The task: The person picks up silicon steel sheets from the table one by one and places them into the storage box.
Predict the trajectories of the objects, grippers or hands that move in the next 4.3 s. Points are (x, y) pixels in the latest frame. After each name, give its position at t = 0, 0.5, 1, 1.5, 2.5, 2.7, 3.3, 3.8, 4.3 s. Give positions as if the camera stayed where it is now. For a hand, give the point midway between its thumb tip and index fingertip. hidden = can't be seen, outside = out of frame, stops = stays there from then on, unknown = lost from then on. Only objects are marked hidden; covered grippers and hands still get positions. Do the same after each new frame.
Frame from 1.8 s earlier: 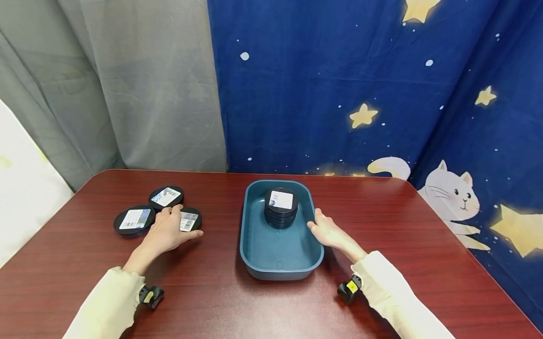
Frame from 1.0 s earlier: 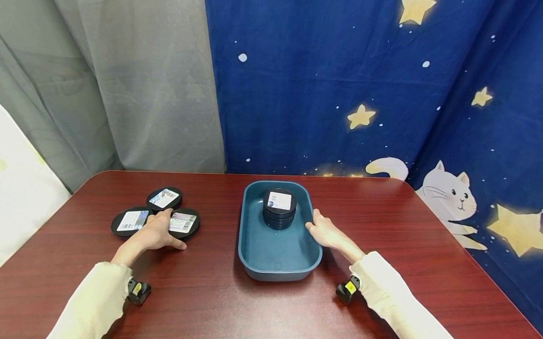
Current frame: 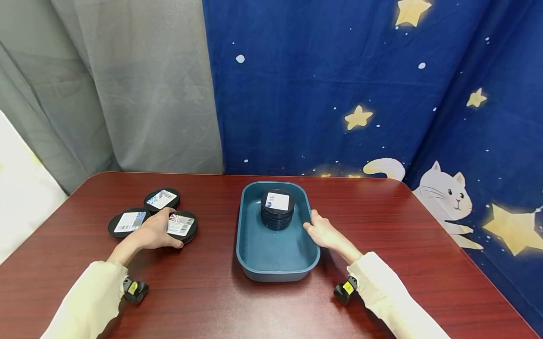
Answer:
black round disc with white label: (180, 226) (187, 218) (200, 210) (223, 213) (270, 235) (275, 239) (281, 246) (282, 252) (280, 255)
left hand: (173, 229) (181, 218) (196, 211) (220, 215) (266, 237) (270, 240) (276, 248) (276, 253) (270, 254)

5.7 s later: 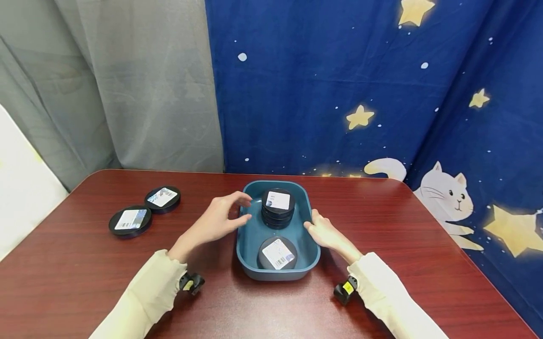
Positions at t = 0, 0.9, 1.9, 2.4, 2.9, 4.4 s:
black round disc with white label: (130, 220) (130, 220) (134, 218) (134, 217) (133, 218) (166, 198)
left hand: (246, 210) (161, 203) (128, 223) (122, 227) (120, 227) (158, 198)

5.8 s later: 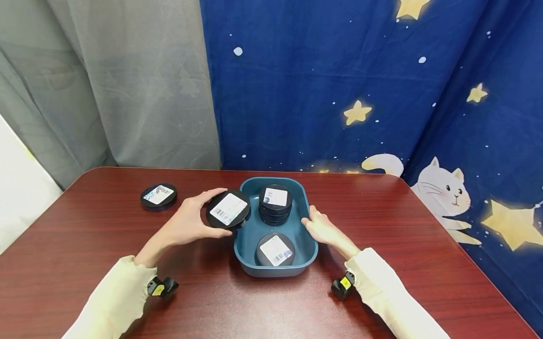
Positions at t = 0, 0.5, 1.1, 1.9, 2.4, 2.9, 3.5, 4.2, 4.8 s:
black round disc with white label: (228, 209) (246, 219) (265, 229) (273, 237) (274, 240) (276, 242) (280, 246) stops
left hand: (223, 212) (242, 220) (261, 231) (267, 240) (268, 241) (269, 244) (272, 247) (271, 249) (267, 243)

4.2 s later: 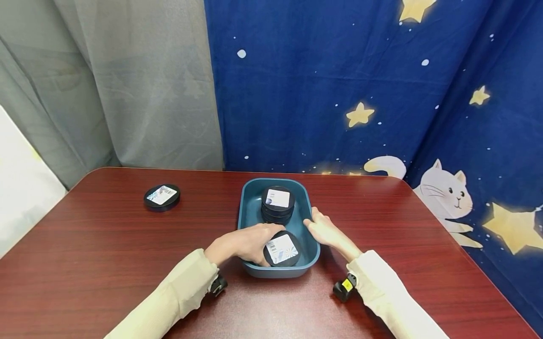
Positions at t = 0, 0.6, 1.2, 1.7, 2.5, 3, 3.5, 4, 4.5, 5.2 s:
left hand: (274, 250) (269, 244) (234, 201) (192, 191) (158, 189) (152, 194) (150, 202) (154, 202) (153, 200) (154, 197)

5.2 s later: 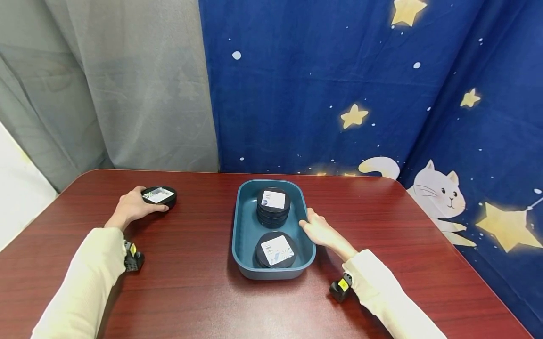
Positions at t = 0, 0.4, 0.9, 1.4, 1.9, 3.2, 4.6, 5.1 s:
black round disc with white label: (159, 196) (159, 199) (165, 191) (179, 188) (197, 189) (241, 210) (272, 232) (276, 237)
left hand: (148, 198) (151, 200) (157, 194) (172, 189) (189, 190) (236, 212) (267, 234) (271, 239)

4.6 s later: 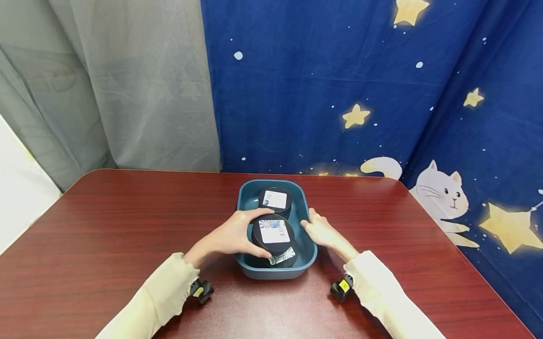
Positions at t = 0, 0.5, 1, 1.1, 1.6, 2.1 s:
black round disc with white label: (273, 232) (277, 237) (279, 240) stops
left hand: (268, 234) (272, 238) (273, 242) stops

